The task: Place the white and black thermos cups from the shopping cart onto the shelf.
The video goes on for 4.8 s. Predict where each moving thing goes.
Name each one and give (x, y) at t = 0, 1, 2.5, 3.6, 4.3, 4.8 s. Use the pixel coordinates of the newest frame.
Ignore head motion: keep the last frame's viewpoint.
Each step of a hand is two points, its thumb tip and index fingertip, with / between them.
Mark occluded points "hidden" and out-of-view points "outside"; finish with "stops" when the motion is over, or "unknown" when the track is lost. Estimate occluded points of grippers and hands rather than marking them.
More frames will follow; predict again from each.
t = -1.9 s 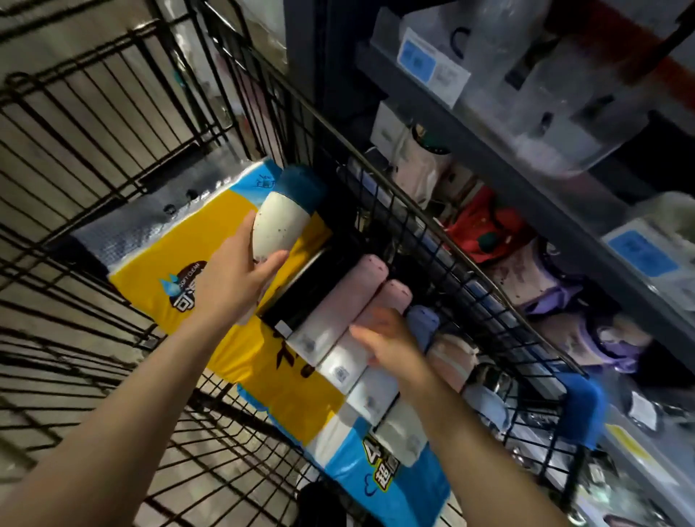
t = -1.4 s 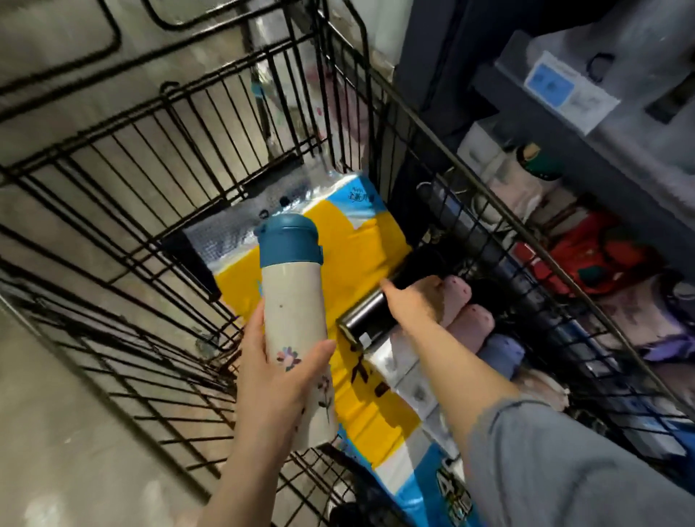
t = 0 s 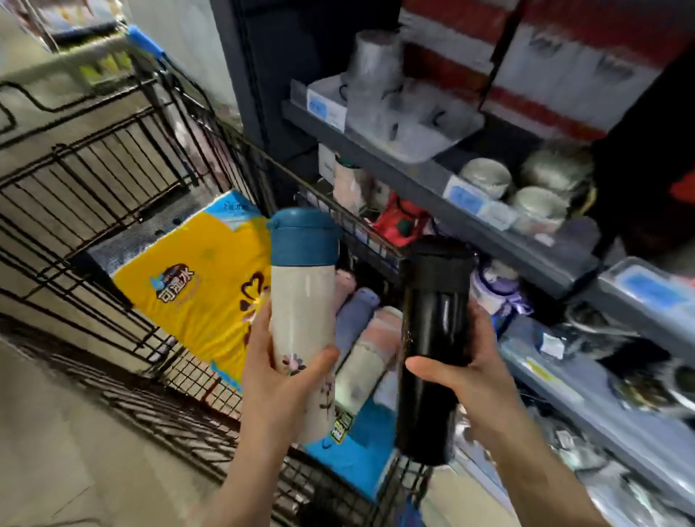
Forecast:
white floral thermos with teal lid: (304, 321) outside outside outside outside outside
black thermos: (432, 350) outside outside stops
left hand: (341, 357)/(287, 296) outside outside outside outside outside
right hand: (403, 373)/(439, 298) outside outside outside outside outside

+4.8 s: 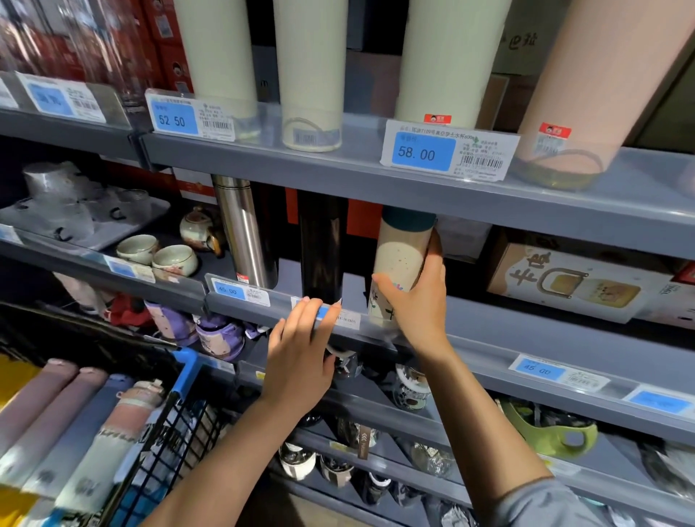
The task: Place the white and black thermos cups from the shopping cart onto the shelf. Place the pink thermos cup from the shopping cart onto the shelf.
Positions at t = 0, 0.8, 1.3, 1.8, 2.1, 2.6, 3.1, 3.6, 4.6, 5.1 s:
pink-to-white gradient thermos: (30, 402) (30, 402) (30, 402) (30, 402) (9, 411) outside outside outside (325, 448) (344, 372)
pink-to-white gradient thermos: (50, 424) (50, 424) (50, 424) (50, 424) (50, 424) (43, 423) (10, 432) (3, 480) (587, 442) (579, 314)
left hand: (327, 363)/(331, 308) (240, 411)/(236, 387) outside (35, 412)/(17, 397) (17, 399)/(13, 397) outside outside outside (346, 517)/(314, 388) (371, 412)/(331, 328)
right hand: (378, 272)/(411, 261) (277, 376)/(281, 362) (46, 468)/(58, 442) (28, 455)/(54, 444) (44, 447)/(63, 433) (11, 419)/(78, 376) outside/(52, 385) outside/(85, 406) (572, 426)/(592, 393) (553, 286)/(609, 311)

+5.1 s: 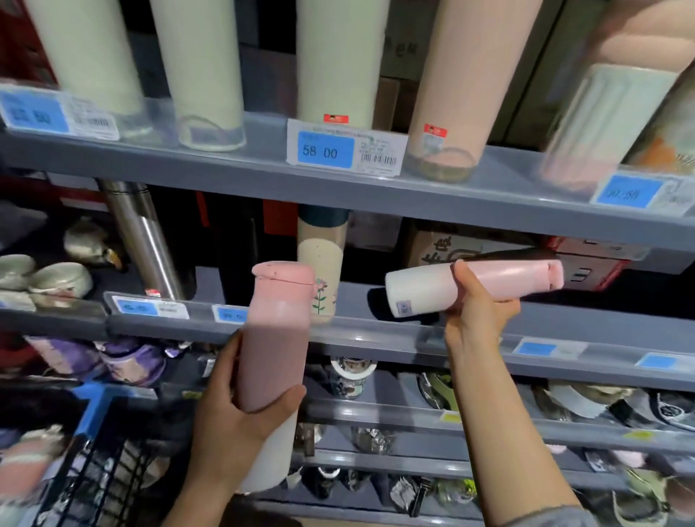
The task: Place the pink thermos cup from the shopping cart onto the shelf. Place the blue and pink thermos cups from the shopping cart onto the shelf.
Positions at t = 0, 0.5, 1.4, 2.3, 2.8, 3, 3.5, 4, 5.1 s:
pink-to-white gradient thermos: (271, 372) (262, 381) (344, 365) (556, 294) (471, 278) (466, 278) (464, 277) (464, 274) hidden
pink-to-white gradient thermos: (474, 286) (410, 269) (399, 269) (399, 269) (399, 269) (399, 269) (399, 269) (399, 269) hidden
left hand: (301, 405)/(255, 331) (295, 415)/(239, 337) (384, 408)/(325, 324) (430, 375)/(427, 330) (425, 371)/(423, 326) (429, 369)/(424, 327) (421, 367)/(428, 324) (434, 372)/(429, 322) outside
right hand: (452, 264)/(495, 280) (388, 266)/(431, 251) (407, 358)/(433, 321) (550, 281)/(574, 287) (457, 282)/(488, 256) (453, 282)/(482, 265) (451, 291)/(477, 266) (471, 314)/(491, 274) outside

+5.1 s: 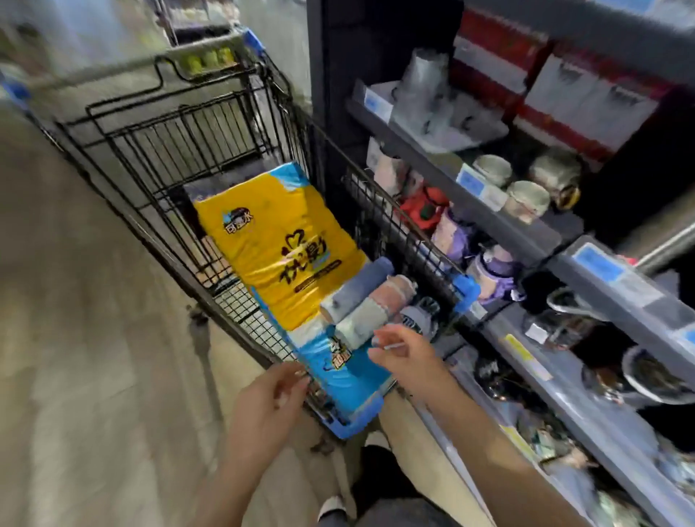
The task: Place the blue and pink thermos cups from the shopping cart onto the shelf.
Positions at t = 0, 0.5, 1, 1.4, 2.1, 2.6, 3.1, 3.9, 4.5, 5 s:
blue-to-white gradient thermos: (356, 290) (356, 290) (356, 290) (357, 288) (350, 285) (293, 228) (295, 245) (364, 285) outside hidden
pink and cream patterned thermos: (376, 311) (376, 311) (376, 311) (376, 311) (376, 311) (375, 307) (370, 305) (429, 360) hidden hidden
left hand: (307, 383)/(308, 370) (350, 294)/(346, 285) (369, 291)/(355, 276) (367, 295)/(356, 272) (348, 298)/(345, 271) (301, 243)/(296, 203) (303, 251)/(298, 223) (371, 327)/(369, 252) outside unknown
right hand: (365, 349)/(372, 338) (374, 301)/(384, 301) (368, 312)/(386, 311) (370, 322)/(384, 327) (365, 306)/(382, 307) (357, 292)/(405, 294) (353, 292)/(400, 296) (398, 355)/(478, 352) unknown

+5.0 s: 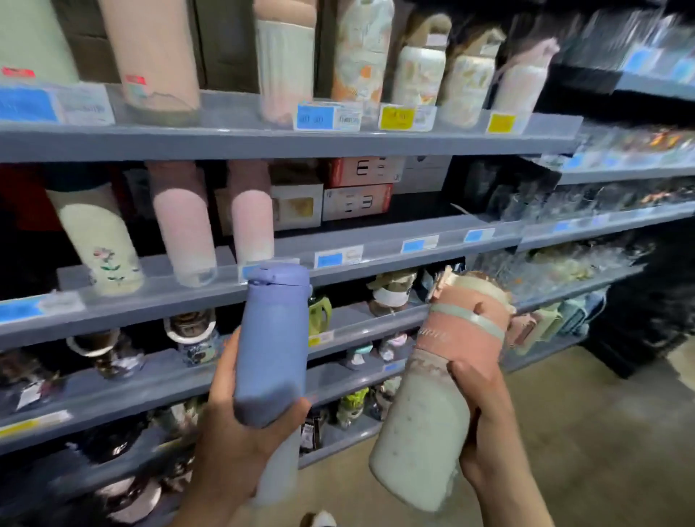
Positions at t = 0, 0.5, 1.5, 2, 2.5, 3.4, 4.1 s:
blue-to-white gradient thermos: (271, 375) (314, 270) (317, 263) (329, 266) (334, 265) (347, 226) (333, 199)
pink and cream patterned thermos: (442, 386) (403, 243) (387, 197) (396, 196) (395, 198) (400, 191) (400, 191)
left hand: (313, 417)/(252, 330) (341, 296)/(294, 250) (345, 284)/(292, 242) (355, 289)/(302, 247) (360, 288)/(306, 245) (367, 259)/(327, 205) (291, 285)/(283, 256)
right hand: (446, 377)/(441, 341) (406, 226)/(397, 230) (377, 195)/(399, 184) (381, 194)/(404, 183) (374, 200)/(401, 183) (336, 233)/(341, 213) (335, 186)/(349, 183)

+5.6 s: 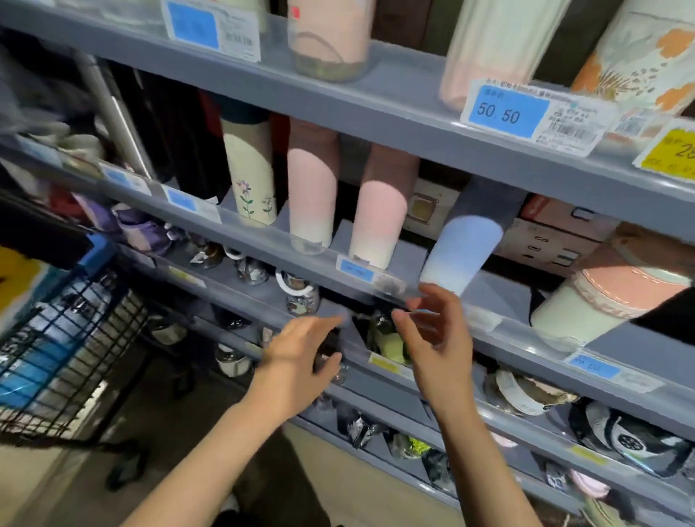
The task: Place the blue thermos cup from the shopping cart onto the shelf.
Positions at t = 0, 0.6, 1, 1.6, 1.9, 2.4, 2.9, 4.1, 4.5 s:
short light blue thermos with silver lid: hidden (54, 307) (54, 307) (83, 312) (70, 302) outside outside outside outside
left hand: (340, 351)/(343, 317) outside outside outside outside outside outside outside outside
right hand: (392, 312)/(412, 287) outside outside (40, 303)/(106, 300) (37, 309)/(97, 284) outside/(16, 272) outside outside outside

